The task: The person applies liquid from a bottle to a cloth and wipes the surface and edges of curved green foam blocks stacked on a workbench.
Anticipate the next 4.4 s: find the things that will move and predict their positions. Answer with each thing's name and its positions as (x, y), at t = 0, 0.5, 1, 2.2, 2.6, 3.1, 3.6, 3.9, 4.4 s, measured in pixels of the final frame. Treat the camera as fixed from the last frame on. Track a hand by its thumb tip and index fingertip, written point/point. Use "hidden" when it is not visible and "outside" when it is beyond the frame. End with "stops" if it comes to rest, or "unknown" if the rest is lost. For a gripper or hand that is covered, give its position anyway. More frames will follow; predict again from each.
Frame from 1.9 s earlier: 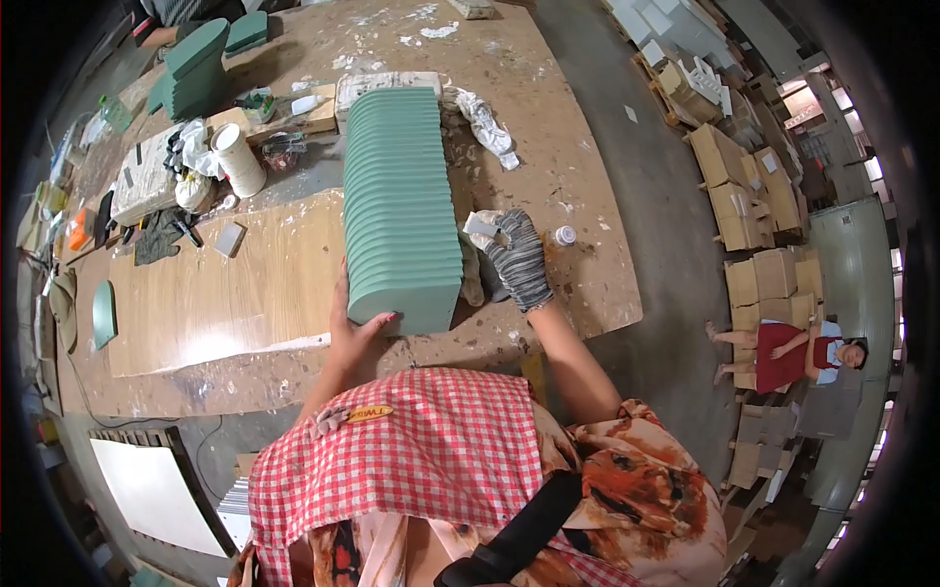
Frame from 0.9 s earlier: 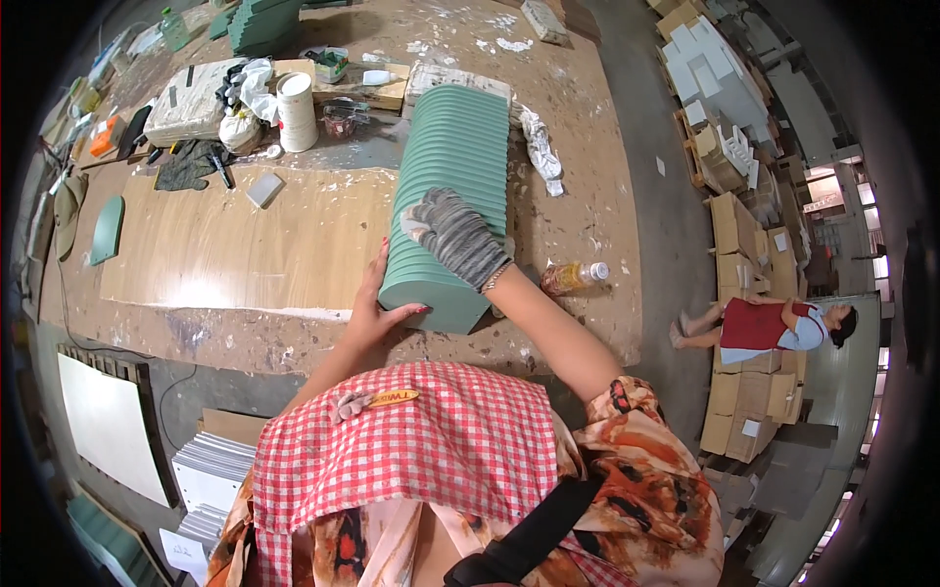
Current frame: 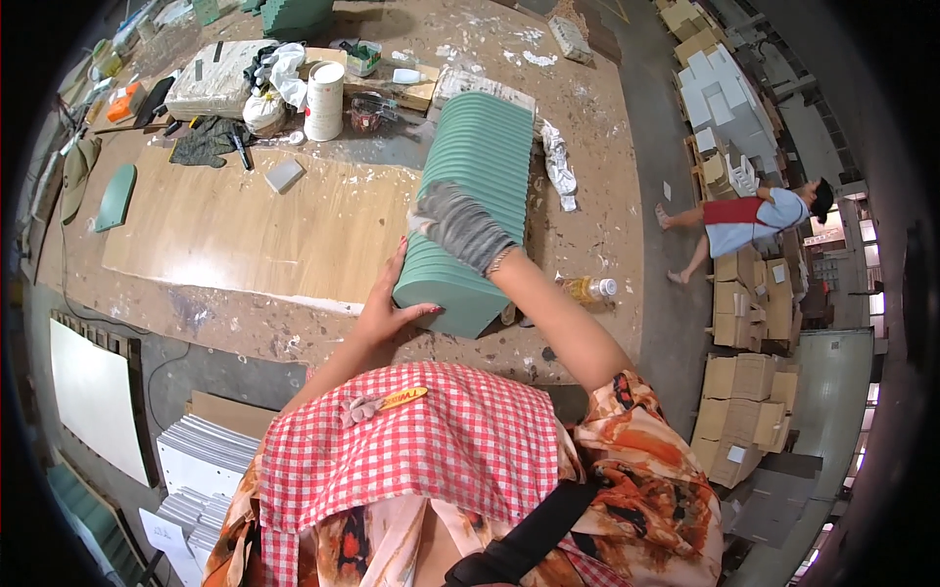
small gray sanding sponge: (419, 222) (483, 222) (496, 229) (529, 242) (475, 219) (519, 232) (452, 211) (412, 220) (454, 169)
right hand: (424, 232)/(418, 215) (481, 230)/(482, 213) (490, 237)/(494, 221) (523, 251)/(534, 234) (472, 232)/(477, 209) (522, 245)/(516, 222) (456, 224)/(449, 204) (414, 223)/(411, 213) (455, 182)/(452, 161)

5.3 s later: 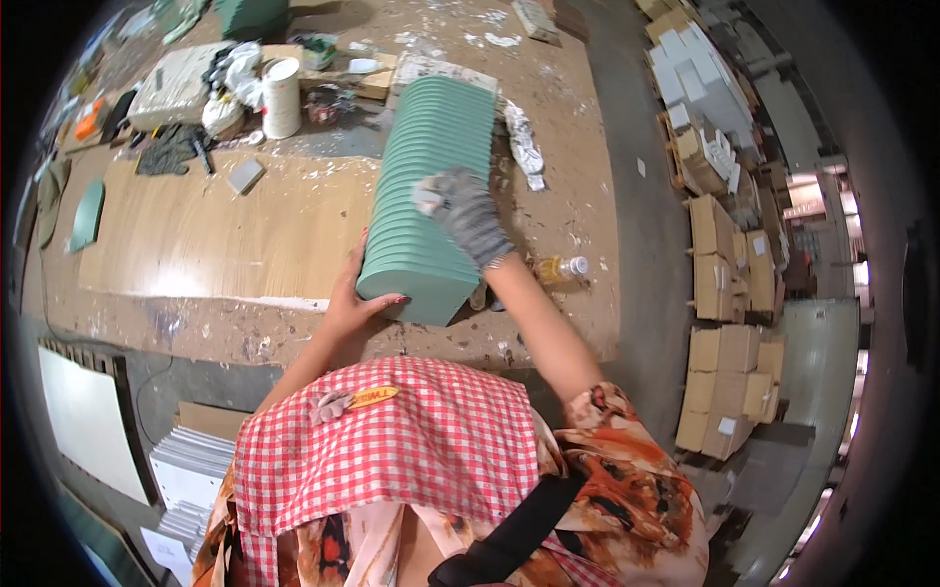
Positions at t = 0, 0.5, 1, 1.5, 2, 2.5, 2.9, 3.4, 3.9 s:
small gray sanding sponge: (427, 197) (492, 215) (499, 217) (502, 219) (445, 196) (410, 185) (499, 219) (497, 202) (404, 182)
right hand: (426, 207)/(429, 185) (485, 225)/(491, 207) (491, 221)/(508, 212) (494, 226)/(514, 214) (441, 206)/(447, 187) (406, 199)/(408, 185) (486, 229)/(507, 215) (486, 210)/(508, 198) (409, 188)/(408, 178)

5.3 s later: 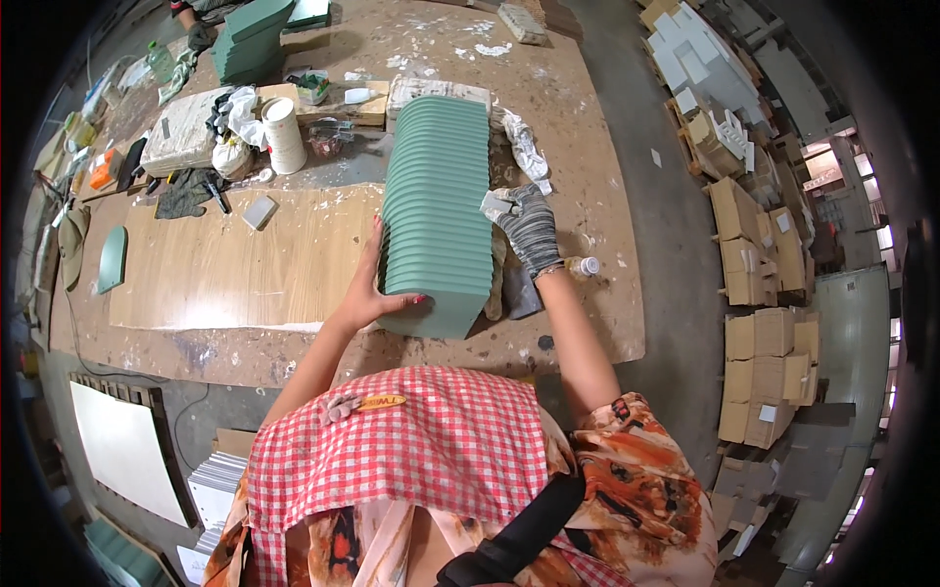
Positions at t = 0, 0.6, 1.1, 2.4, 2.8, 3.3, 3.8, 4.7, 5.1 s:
small gray sanding sponge: (495, 207) (406, 200) (414, 198) (501, 225) (505, 226) (491, 220) (415, 207) (465, 212) (415, 206)
right hand: (486, 214)/(497, 197) (402, 207)/(402, 191) (413, 211)/(415, 194) (488, 231)/(507, 219) (497, 231)/(515, 221) (481, 227)/(500, 212) (410, 219)/(415, 201) (454, 218)/(462, 205) (413, 212)/(422, 201)

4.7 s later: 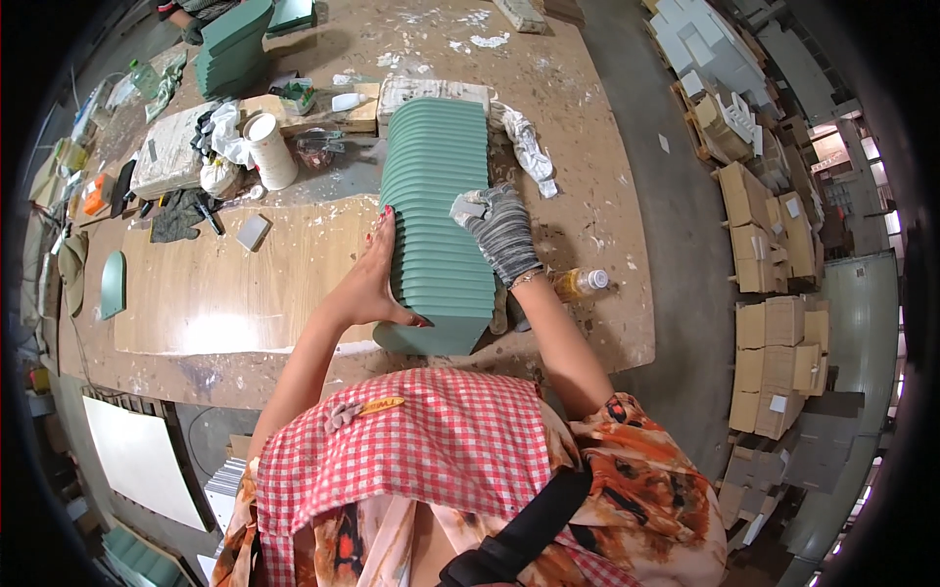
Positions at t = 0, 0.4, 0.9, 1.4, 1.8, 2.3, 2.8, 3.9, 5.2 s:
small gray sanding sponge: (468, 207) (417, 205) (430, 201) (497, 211) (506, 211) (510, 261) (452, 302) (458, 285) (455, 312)
left hand: (419, 323)/(387, 212) (418, 324)/(385, 212) (417, 323)/(385, 210) (416, 322)/(386, 208) (399, 314)/(378, 206) (382, 319)/(347, 266) (385, 310)/(352, 266) (409, 310)/(377, 244) (400, 329)/(403, 281)
right hand: (457, 214)/(465, 201) (415, 212)/(423, 199) (428, 202)/(434, 200) (503, 212)/(508, 209) (500, 209)/(501, 213) (508, 275)/(507, 261) (456, 306)/(448, 299) (457, 294)/(465, 269) (473, 291)/(446, 294)

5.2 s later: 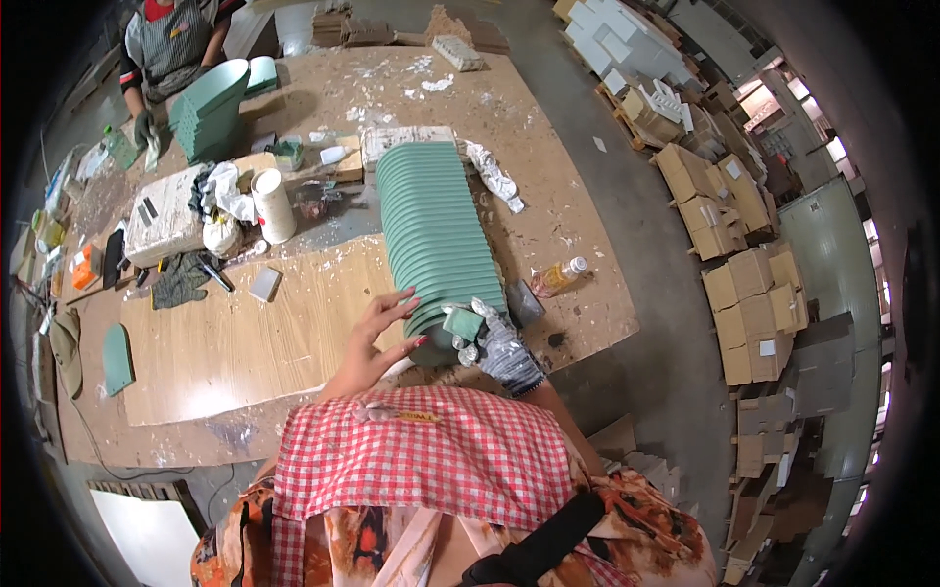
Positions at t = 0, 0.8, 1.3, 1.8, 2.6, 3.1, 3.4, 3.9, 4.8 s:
small gray sanding sponge: (463, 323) (501, 234) (466, 231) (435, 233) (427, 229) (462, 228) (500, 228) (429, 249) (448, 241)
left hand: (420, 345)/(416, 300) (449, 344)/(403, 266) (457, 352)/(409, 269) (452, 351)/(409, 272) (452, 353)/(405, 273) stops
right hand: (476, 301)/(451, 309) (498, 243)/(499, 231) (461, 237)/(473, 224) (433, 248)/(441, 225) (424, 236)/(436, 218) (454, 236)/(465, 218) (488, 226)/(501, 223) (421, 255)/(436, 235) (444, 251)/(455, 236)

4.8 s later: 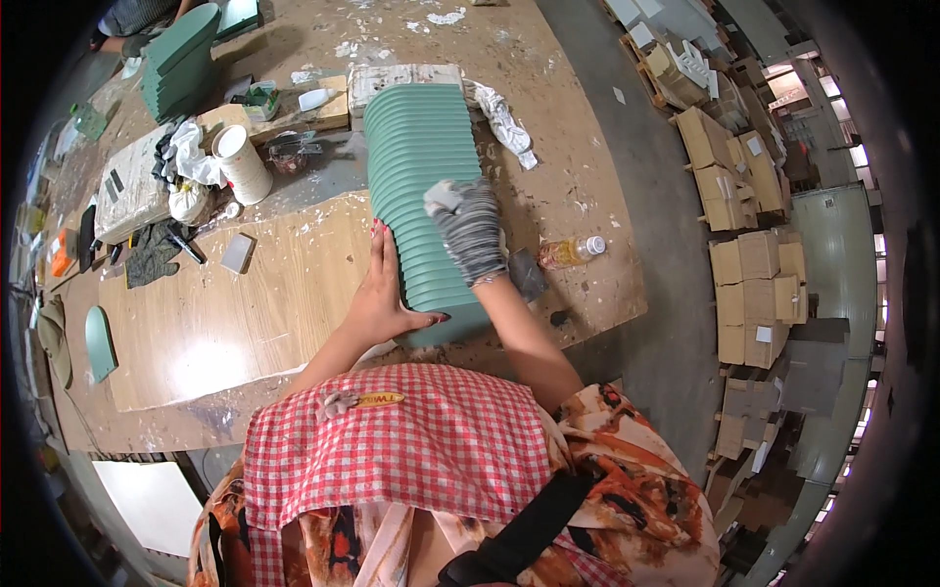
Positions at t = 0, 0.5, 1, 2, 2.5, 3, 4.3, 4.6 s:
small gray sanding sponge: (441, 195) (417, 170) (468, 165) (436, 164) (455, 163) (472, 162) (501, 157) (510, 165)
right hand: (435, 206)/(448, 189) (410, 177)/(425, 159) (455, 172)/(473, 158) (425, 171)/(446, 159) (375, 191)/(380, 181) (474, 164)/(480, 161) (488, 157)/(491, 163) (501, 163)/(503, 164)

